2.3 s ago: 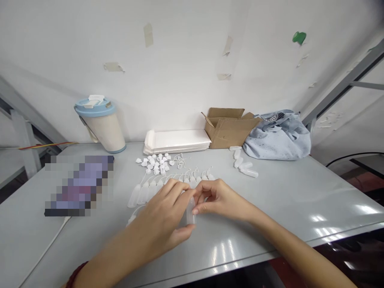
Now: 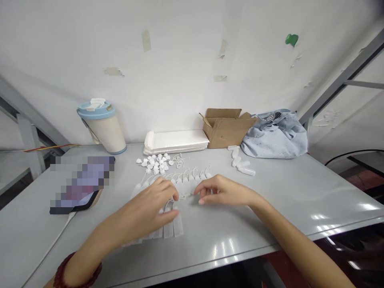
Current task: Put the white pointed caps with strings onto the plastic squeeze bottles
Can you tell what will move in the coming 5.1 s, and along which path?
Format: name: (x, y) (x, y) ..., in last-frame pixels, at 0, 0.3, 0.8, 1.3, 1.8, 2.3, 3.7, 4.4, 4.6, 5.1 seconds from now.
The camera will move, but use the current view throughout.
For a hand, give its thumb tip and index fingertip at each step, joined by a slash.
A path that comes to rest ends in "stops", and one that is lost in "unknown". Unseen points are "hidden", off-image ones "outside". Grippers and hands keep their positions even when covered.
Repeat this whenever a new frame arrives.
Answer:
translucent squeeze bottle: (243, 164) hidden hidden hidden hidden (244, 166) (216, 170) (194, 187) stops
white pointed cap with string: hidden hidden hidden hidden hidden (173, 155) (174, 173) (185, 180) (187, 180) (190, 177)
left hand: (175, 211)/(176, 206) (166, 176)/(166, 178) (178, 164)/(177, 170) (173, 154)/(173, 158) (174, 155)/(174, 160) (171, 155)/(172, 156) (170, 175)/(175, 175) (182, 183)/(187, 184) (183, 185)/(189, 183) (183, 187)/(193, 178)
right hand: (199, 204)/(194, 198) (222, 164)/(219, 164) (235, 157)/(232, 156) (240, 157)/(236, 156) (239, 158)/(235, 157) (240, 160)/(236, 159) (210, 170)/(208, 165) (193, 194)/(187, 184) (194, 192)/(188, 183) (194, 192)/(188, 175)

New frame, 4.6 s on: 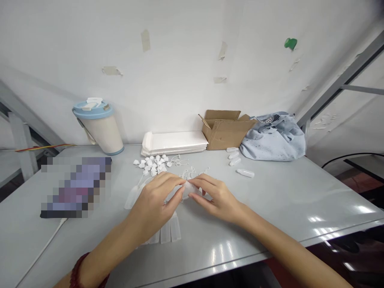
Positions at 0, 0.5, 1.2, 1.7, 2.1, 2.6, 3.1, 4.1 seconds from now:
translucent squeeze bottle: (191, 190) (193, 188) (194, 188) (194, 187) (192, 196) (192, 236) (184, 230) (185, 227)
white pointed cap with string: (185, 182) (189, 180) (191, 180) (190, 179) (189, 183) (191, 222) (187, 219) (181, 212)
left hand: (181, 187)/(187, 186) (182, 190)/(192, 181) (182, 190)/(194, 184) (189, 193)/(192, 181) (190, 201)/(190, 191) (188, 241)/(184, 232) (184, 237)/(178, 225) (178, 189)/(180, 186)
right hand: (193, 195)/(186, 185) (193, 195)/(187, 177) (195, 191)/(188, 177) (195, 189)/(190, 179) (191, 193)/(192, 187) (190, 230)/(195, 226) (190, 228)/(183, 220) (211, 188)/(205, 186)

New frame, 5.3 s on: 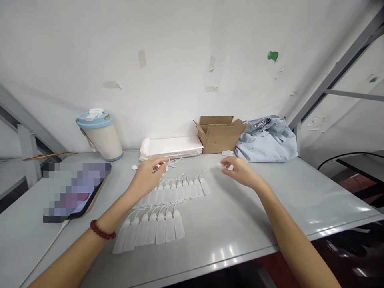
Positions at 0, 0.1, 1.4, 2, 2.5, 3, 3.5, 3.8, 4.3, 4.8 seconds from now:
translucent squeeze bottle: (224, 166) (213, 170) (190, 190) (192, 184) (191, 186) (189, 200) (191, 228) (189, 225) (186, 225) (185, 222)
white pointed cap with string: (168, 162) (172, 168) (187, 182) (191, 177) (190, 180) hidden hidden hidden hidden (183, 210)
left hand: (166, 163)/(171, 163) (169, 170)/(173, 171) (178, 188)/(188, 187) (183, 195)/(192, 192) (184, 193)/(191, 182) (190, 205)/(195, 190) (194, 237)/(194, 226) (188, 234)/(187, 224) (187, 237)/(186, 222) (168, 180)/(170, 182)
right hand: (224, 170)/(220, 167) (210, 172)/(207, 169) (192, 189)/(188, 183) (196, 183)/(192, 175) (194, 185)/(191, 180) (189, 196)/(192, 191) (195, 226)/(195, 226) (191, 224)/(189, 225) (189, 224)/(186, 223) (201, 182)/(202, 186)

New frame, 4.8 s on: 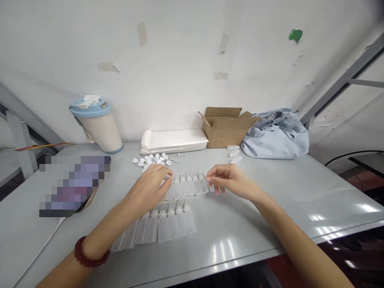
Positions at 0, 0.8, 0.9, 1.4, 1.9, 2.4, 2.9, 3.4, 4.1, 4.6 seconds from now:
translucent squeeze bottle: (236, 159) (234, 160) (232, 161) (212, 167) (192, 191) (194, 190) (194, 187) (200, 185) (204, 224) (200, 223)
white pointed cap with string: hidden (172, 154) (169, 154) (168, 154) (186, 180) (192, 181) (193, 179) (198, 172) hidden hidden
left hand: (171, 175)/(173, 177) (169, 156)/(173, 158) (168, 155)/(170, 155) (167, 155)/(169, 155) (181, 178)/(187, 182) (185, 182)/(194, 183) (187, 189)/(199, 187) (196, 195)/(201, 177) (203, 236)/(203, 219) (198, 235)/(197, 222)
right hand: (207, 179)/(208, 183) (239, 163)/(230, 159) (237, 164)/(229, 160) (213, 171)/(209, 164) (195, 198)/(191, 183) (196, 195)/(192, 179) (197, 191)/(191, 176) (206, 184)/(195, 173) (208, 212)/(205, 219) (206, 226)/(206, 222)

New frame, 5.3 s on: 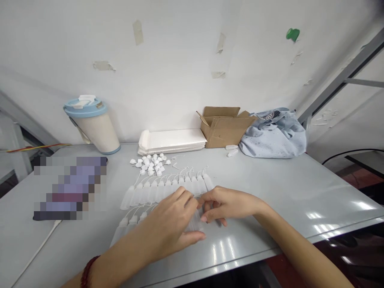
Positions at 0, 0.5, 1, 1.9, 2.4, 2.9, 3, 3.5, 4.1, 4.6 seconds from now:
translucent squeeze bottle: (233, 152) (233, 152) (232, 154) (233, 155) (207, 171) (198, 184) (197, 184) (195, 184) (194, 187) (194, 188)
white pointed cap with string: hidden hidden hidden (173, 161) (183, 169) (189, 175) (189, 176) (190, 178) (186, 178) (187, 180)
left hand: (201, 233)/(196, 218) (167, 170)/(172, 172) (167, 171)/(178, 169) (167, 169)/(175, 165) (183, 176)/(182, 170) (186, 176)/(188, 174) (186, 176)/(189, 175) (186, 178)/(189, 178) (187, 181)/(191, 179) (191, 183)/(196, 186)
right hand: (203, 224)/(199, 218) (216, 163)/(214, 166) (241, 156)/(230, 151) (242, 161)/(230, 155) (206, 173)/(201, 165) (195, 190)/(190, 179) (196, 190)/(189, 180) (196, 192)/(191, 178) (195, 195)/(191, 177) (195, 196)/(188, 179)

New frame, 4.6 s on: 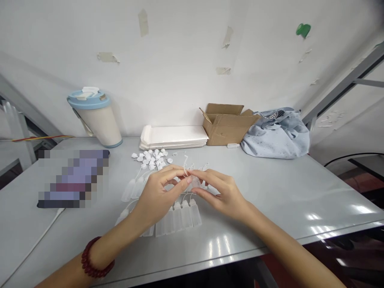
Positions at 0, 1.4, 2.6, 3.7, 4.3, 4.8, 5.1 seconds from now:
translucent squeeze bottle: (194, 183) (200, 201) (205, 216) (204, 213) stops
translucent squeeze bottle: (233, 145) (233, 145) (233, 145) (232, 147) (238, 149) (207, 152) (185, 159)
white pointed cap with string: (188, 175) hidden hidden (200, 201) stops
white pointed cap with string: hidden (172, 158) (172, 158) hidden hidden (178, 151) (179, 149)
left hand: (192, 178)/(196, 182) (204, 208)/(207, 188) (210, 227)/(205, 210) (180, 161)/(179, 162) (182, 162)/(179, 163) (176, 162)/(183, 157) (176, 165)/(185, 154)
right hand: (195, 191)/(189, 174) (196, 192)/(201, 190) (211, 219)/(214, 218) (237, 153)/(229, 144) (238, 150)/(234, 152) (210, 159)/(206, 160) (194, 168)/(188, 172)

